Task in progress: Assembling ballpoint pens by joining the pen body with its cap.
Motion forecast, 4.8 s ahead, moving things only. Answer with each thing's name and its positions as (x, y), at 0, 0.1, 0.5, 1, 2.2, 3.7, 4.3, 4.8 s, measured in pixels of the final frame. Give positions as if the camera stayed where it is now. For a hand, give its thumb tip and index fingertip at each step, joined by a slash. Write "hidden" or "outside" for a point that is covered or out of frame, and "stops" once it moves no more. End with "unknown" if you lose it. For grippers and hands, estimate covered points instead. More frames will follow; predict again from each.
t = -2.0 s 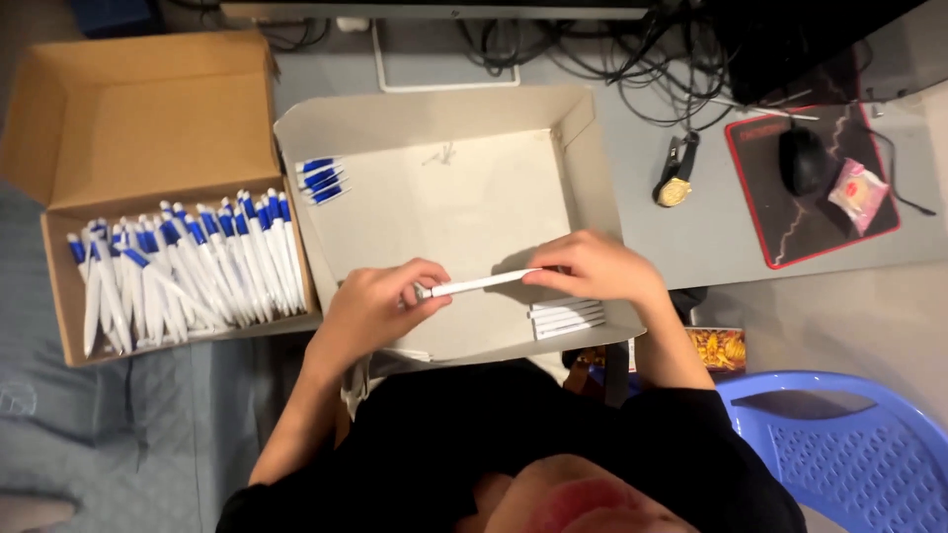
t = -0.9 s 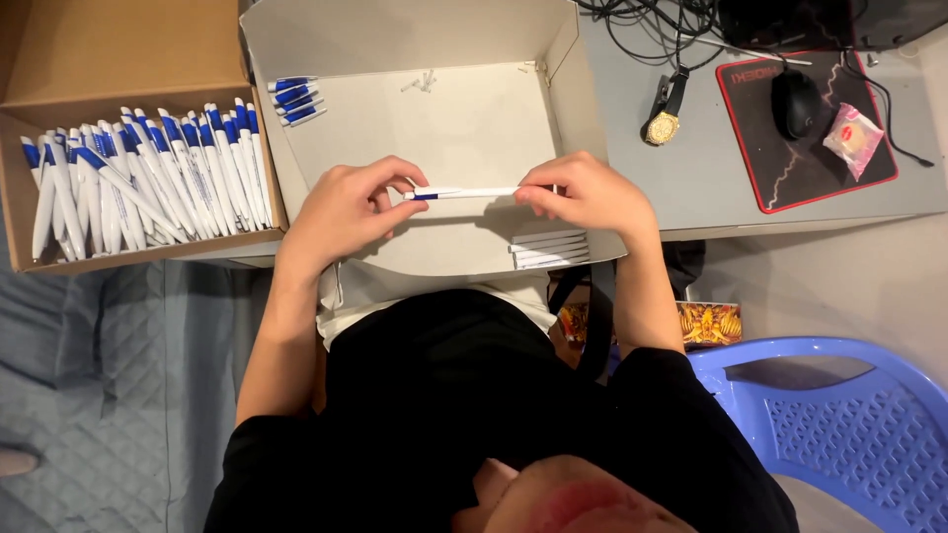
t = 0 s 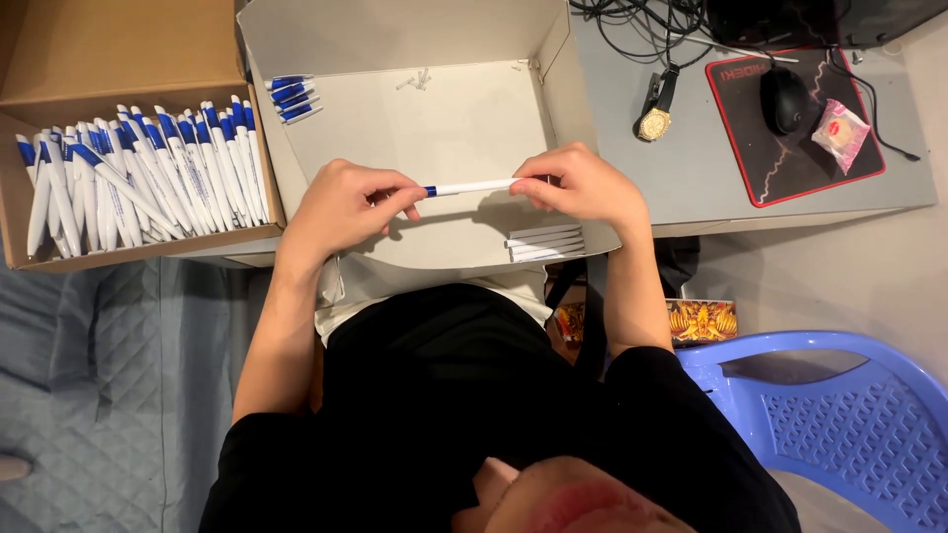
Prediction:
white pen barrel: (481, 185) (481, 185) (483, 185) (484, 184) (485, 185) (490, 203) stops
blue pen cap with white clip: (427, 191) (426, 193) (428, 195) (426, 193) (425, 192) (433, 207) stops
left hand: (414, 194)/(420, 210) (413, 191)/(419, 213) (419, 192)/(418, 223) (418, 208)/(424, 183) (414, 211)/(421, 187) (412, 209)/(417, 217) (415, 218)/(421, 209) (412, 217)/(419, 214)
right hand: (515, 184)/(521, 200) (515, 186)/(518, 199) (517, 190)/(506, 184) (521, 178)/(519, 189) (526, 182)/(518, 186) (528, 205)/(518, 201) (528, 193)/(527, 211) (528, 204)/(520, 203)

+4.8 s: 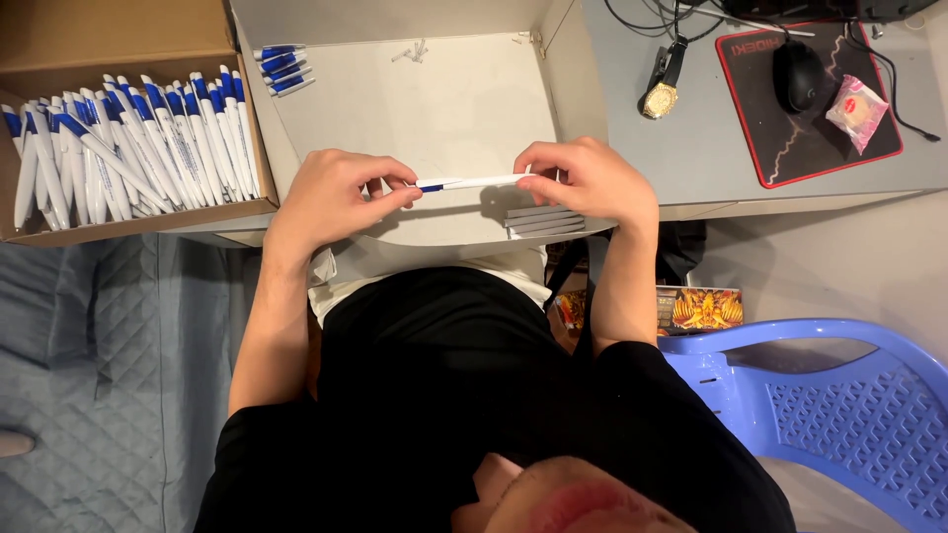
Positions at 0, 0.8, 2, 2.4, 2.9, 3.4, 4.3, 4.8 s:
left hand: (406, 192)/(412, 189) (412, 201)/(418, 177) (404, 192)/(412, 190) (409, 193)/(420, 178) (409, 195)/(416, 185) (407, 189)/(416, 188) (408, 193)/(421, 188) (405, 180)/(404, 210)

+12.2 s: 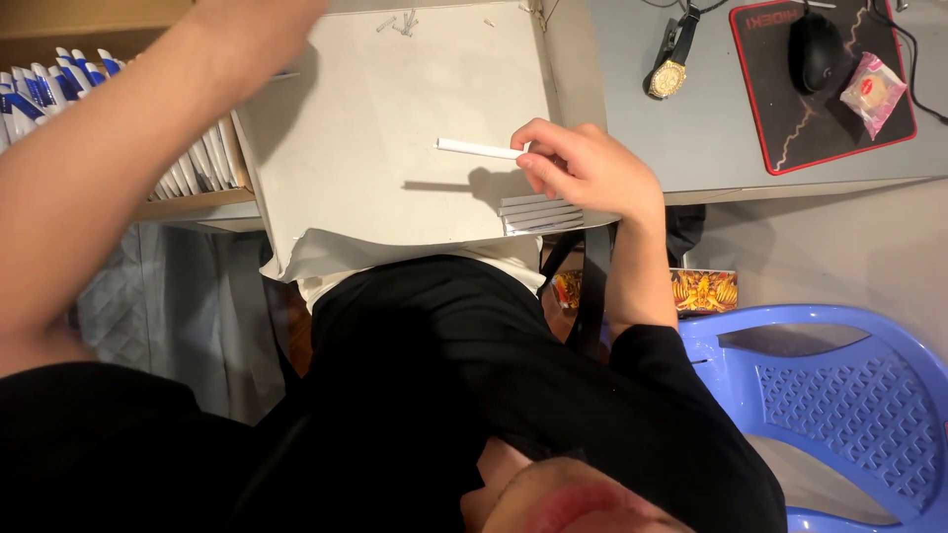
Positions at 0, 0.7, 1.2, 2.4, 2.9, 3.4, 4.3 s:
white pen barrel: (483, 150) (474, 150) hidden hidden hidden hidden (498, 174)
thin white ink refill: hidden hidden hidden (382, 198) (362, 232) hidden hidden
left hand: (295, 30)/(306, 34) (422, 154)/(368, 169) (416, 163)/(416, 158) (332, 183)/(294, 208) (322, 212)/(316, 208) (304, 219)/(305, 224) (301, 227)/(299, 239)
right hand: (529, 157)/(514, 159) (516, 155)/(513, 147) (436, 179)/(422, 165) (460, 59)/(471, 64) unknown

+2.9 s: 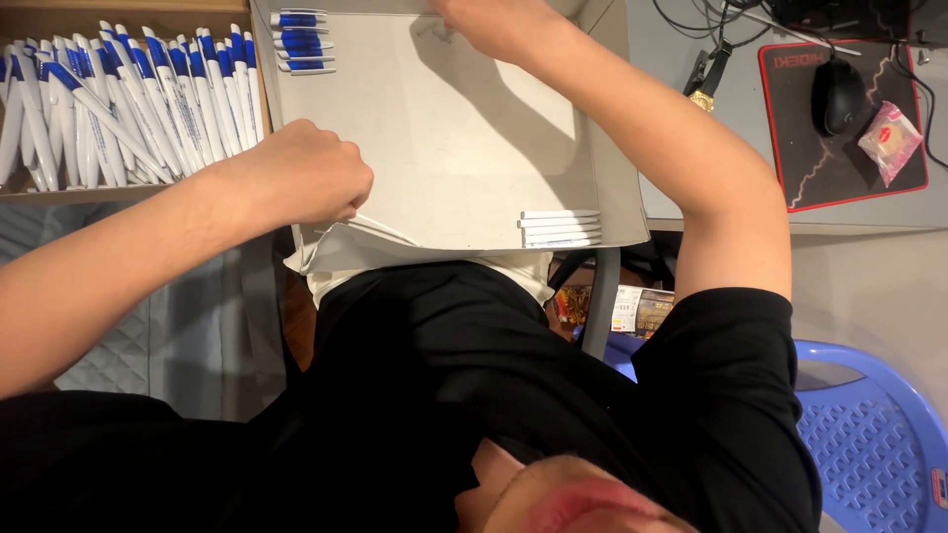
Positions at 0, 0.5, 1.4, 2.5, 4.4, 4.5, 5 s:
white pen barrel: hidden hidden (519, 184) (540, 210) (558, 209) stops
white and blue ballpoint pen: hidden hidden hidden hidden hidden (300, 2) (495, 169)
left hand: (342, 205)/(336, 201) (323, 211)/(323, 215) (318, 218)/(314, 229) unknown

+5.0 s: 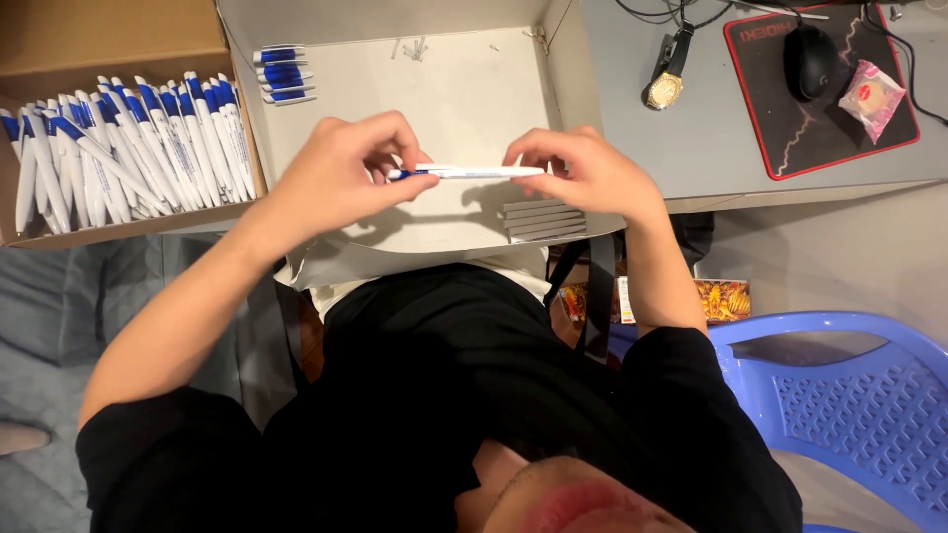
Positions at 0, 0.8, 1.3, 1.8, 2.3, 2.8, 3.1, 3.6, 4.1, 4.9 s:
left hand: (427, 182)/(407, 169) (399, 212)/(411, 189) (402, 211)/(411, 198) (404, 205)/(418, 198) (405, 201)/(421, 199) (410, 206)/(421, 179) (408, 201)/(419, 187) (409, 202)/(421, 192) (411, 202)/(425, 194) (409, 196)/(421, 205)
right hand: (516, 179)/(502, 164) (522, 173)/(533, 202) (523, 172)/(533, 204) (518, 174)/(529, 202) (518, 175)/(530, 199) (514, 170)/(529, 197) (518, 172)/(529, 196) (518, 178)/(518, 191) (518, 184)/(512, 179) (518, 181)/(517, 173)

